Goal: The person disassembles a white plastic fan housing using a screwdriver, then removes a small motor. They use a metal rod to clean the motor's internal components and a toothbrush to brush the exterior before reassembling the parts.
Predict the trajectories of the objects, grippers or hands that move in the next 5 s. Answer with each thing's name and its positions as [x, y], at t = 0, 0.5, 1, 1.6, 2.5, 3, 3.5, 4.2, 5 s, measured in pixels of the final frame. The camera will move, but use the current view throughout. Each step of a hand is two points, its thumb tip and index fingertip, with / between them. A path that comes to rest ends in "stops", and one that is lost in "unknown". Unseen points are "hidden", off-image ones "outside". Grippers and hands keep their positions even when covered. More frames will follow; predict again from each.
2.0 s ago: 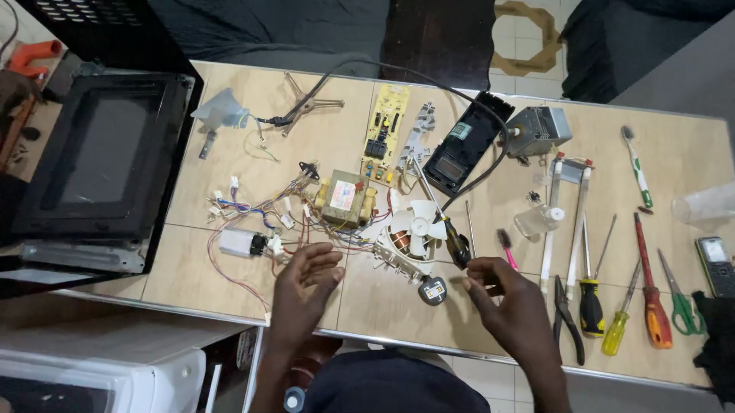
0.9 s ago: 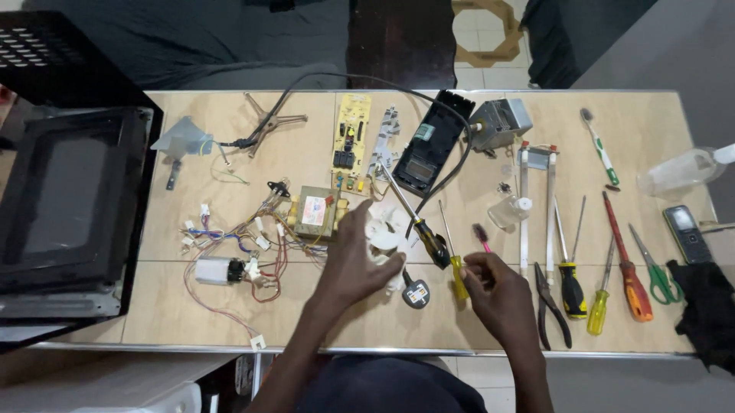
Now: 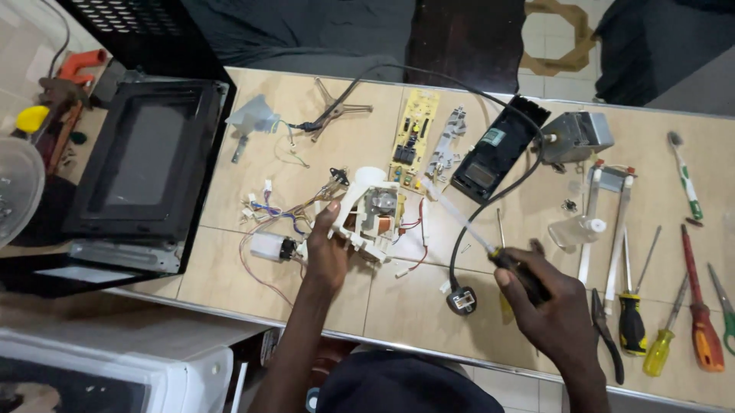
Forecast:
white plastic fan housing: [365, 218] [369, 211] [368, 211] [366, 209] [369, 208] [380, 209] stops
small motor with copper coil: [382, 211] [388, 203] [389, 203] [389, 201] [392, 200] [400, 206] stops
long black-handled screwdriver: [505, 262] [483, 273] [478, 269] [477, 265] [481, 263] [487, 272] [489, 277] [492, 275] [488, 282]
left hand: [336, 208]/[345, 200] [339, 186]/[347, 179] [340, 190]/[347, 179] [340, 185]/[349, 178] [346, 187]/[355, 179] [367, 190]/[363, 175] [370, 186]/[384, 195] [375, 182]/[383, 184] [370, 188]/[367, 174]
right hand: [501, 276]/[501, 257] [478, 279]/[475, 269] [475, 272]/[472, 264] [474, 270]/[473, 257] [477, 271]/[478, 254] [490, 270]/[476, 295] [480, 292]/[488, 265] [493, 297]/[493, 258] [506, 276]/[496, 306]

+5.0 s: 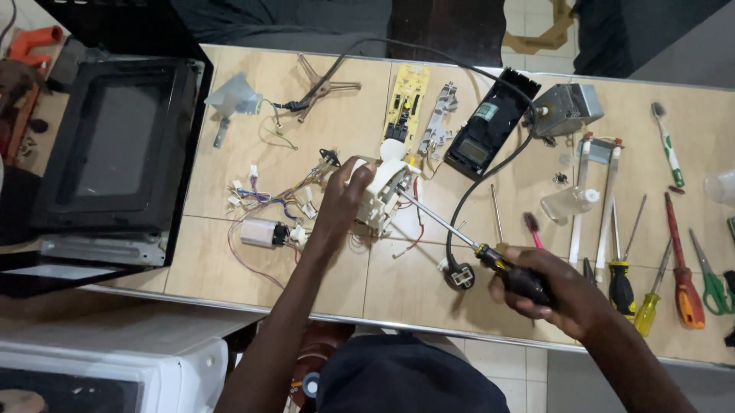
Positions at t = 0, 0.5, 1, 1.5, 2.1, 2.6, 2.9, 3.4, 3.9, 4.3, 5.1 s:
long black-handled screwdriver: [491, 257] [485, 250] [488, 254] [488, 272] [490, 258] [492, 253] [491, 264] [497, 249] stops
left hand: [368, 166]/[361, 154] [359, 161]/[375, 168] [366, 167]/[353, 157] [366, 166]/[358, 155] [361, 164]/[376, 161] [367, 165]/[355, 156] [368, 162]/[355, 155] [365, 164]/[359, 155] [366, 166]/[357, 156] [364, 161]/[362, 154] [363, 164]/[373, 158]
right hand: [508, 250]/[499, 280] [482, 268]/[491, 245] [492, 268]/[489, 257] [494, 265]/[490, 276] [504, 264]/[485, 245] [494, 257]/[486, 256] [513, 252]/[477, 242] [493, 272]/[492, 210] [506, 247]/[487, 257] [494, 271]/[488, 246] [490, 267]/[494, 231]

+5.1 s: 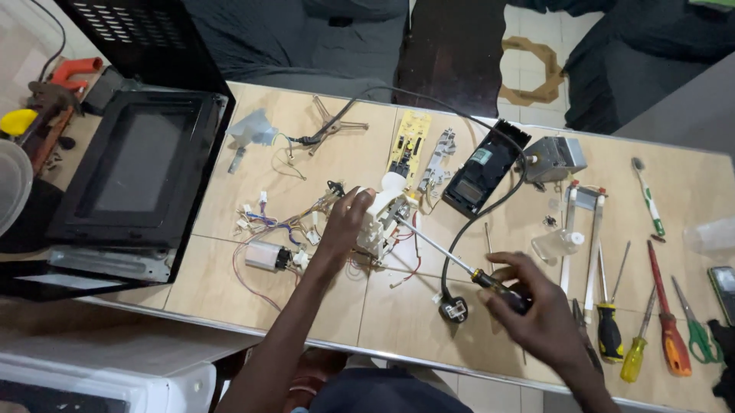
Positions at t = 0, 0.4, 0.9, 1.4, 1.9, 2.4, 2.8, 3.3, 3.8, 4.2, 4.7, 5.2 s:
long black-handled screwdriver: [488, 282] [487, 277] [492, 279] [532, 307] [526, 308] stops
left hand: [369, 193]/[377, 189] [366, 190]/[380, 198] [370, 191]/[360, 185] [373, 191]/[381, 191] [375, 193]/[376, 197] [380, 196]/[382, 204] [377, 194]/[381, 207] [374, 195]/[380, 207] [370, 194]/[377, 203] [381, 191]/[382, 194] [381, 197]/[388, 193] [370, 201]/[382, 210]
right hand: [483, 295]/[487, 261] [493, 297]/[487, 259] [492, 292]/[490, 282] [526, 310]/[538, 303] [482, 267]/[481, 269] [406, 216]/[403, 229] [398, 217]/[401, 225] [399, 222]/[400, 223] [442, 240]/[441, 233] [462, 271]/[468, 262] [397, 206]/[402, 215] [401, 212]/[419, 225]

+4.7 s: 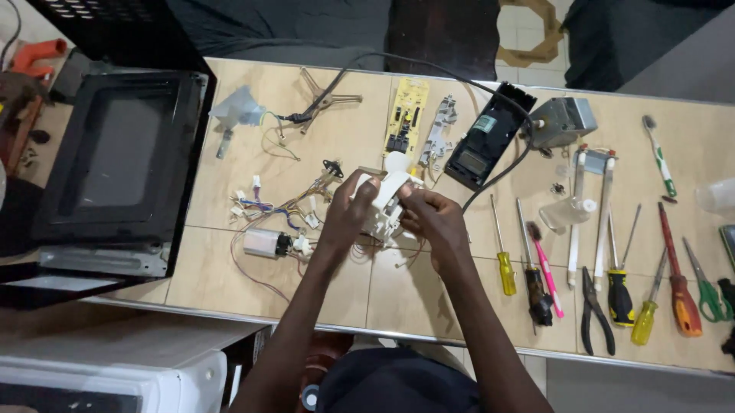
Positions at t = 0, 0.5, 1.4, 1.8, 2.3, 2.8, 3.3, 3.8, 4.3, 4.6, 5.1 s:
white plastic fan housing: [388, 202] [395, 206] [406, 232] [394, 235] [383, 237] [384, 226] [369, 224] stops
white plastic fan blade: hidden hidden [424, 207] [425, 214] [410, 222] [410, 208] [392, 205] [389, 205] stops
small motor with copper coil: hidden hidden hidden [396, 217] [383, 225] [386, 211] [369, 211] [369, 212] [366, 211] stops
yellow-handled screwdriver: [645, 314] [645, 314] [645, 314] [645, 314] [645, 314] [645, 314] [645, 314] [645, 314] [663, 314] [620, 295] [434, 263]
left hand: [382, 179]/[388, 174] [370, 184]/[383, 193] [385, 259]/[411, 208] [369, 261]/[377, 222] [386, 220]/[376, 214] [383, 202]/[378, 207] [366, 209]/[374, 216] [369, 211]/[373, 211] [366, 212]/[372, 208] [364, 206]/[368, 204] [361, 208]/[352, 208]
right hand: [399, 187]/[404, 196] [403, 193]/[422, 205] [451, 228]/[432, 193] [431, 222]/[419, 199] [457, 225]/[461, 203] [557, 288]/[561, 281] [679, 324]/[678, 319] [687, 327]/[685, 324] [665, 328]/[665, 335] [624, 329]/[620, 317] [437, 269]/[425, 251]

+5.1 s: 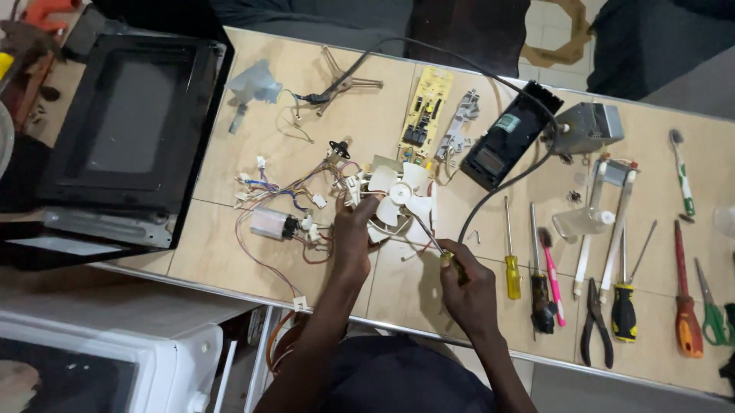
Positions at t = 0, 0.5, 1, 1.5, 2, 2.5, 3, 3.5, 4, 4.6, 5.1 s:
yellow-handled screwdriver: [447, 257] [428, 258] [440, 249] [427, 239] [424, 240] [421, 239] [422, 240] [424, 242] [421, 240] [420, 239] [428, 246]
left hand: [378, 194]/[367, 193] [376, 197]/[360, 186] [374, 190]/[369, 186] [374, 185]/[369, 179] [372, 182]/[351, 176] [372, 184]/[376, 182] [372, 188]/[378, 188] [373, 186]/[372, 200] [369, 190]/[368, 199] [370, 188]/[369, 198] [370, 185]/[379, 184]
right hand: [448, 263]/[438, 244] [430, 264]/[417, 253] [446, 259]/[438, 241] [426, 242]/[425, 241] [425, 242]/[420, 239] [422, 242]/[418, 241] [424, 244]/[420, 243] [422, 243]/[418, 240] [420, 242]/[417, 238] [421, 241]/[416, 240] [427, 250]/[426, 256]

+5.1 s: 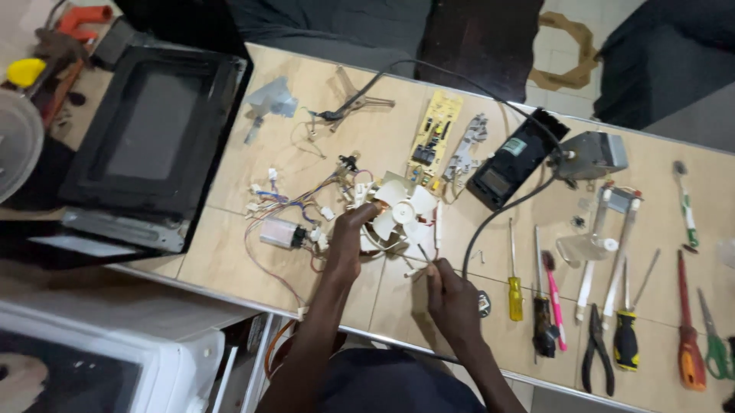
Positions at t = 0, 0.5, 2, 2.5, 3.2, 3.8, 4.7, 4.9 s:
white plastic fan housing: [381, 227] [382, 229] [373, 222] [381, 226] [375, 226] [371, 226] [358, 223] [347, 226]
white plastic fan blade: [403, 212] [404, 213] [467, 235] [492, 241] [466, 246] [449, 254] hidden hidden
yellow-handled screwdriver: [432, 266] [433, 261] [420, 300] stops
left hand: [379, 206]/[387, 204] [384, 202]/[382, 214] [376, 203]/[374, 216] [379, 205]/[374, 218] [379, 200]/[376, 215] [363, 200]/[369, 209] [321, 194]/[363, 203] [310, 207]/[336, 211]
right hand: [431, 270]/[430, 277] [431, 261]/[428, 268] [457, 269]/[477, 239] [512, 232]/[499, 251] [480, 250]/[477, 237] [458, 252]/[463, 247] [392, 229]/[391, 190] [397, 233]/[395, 189]

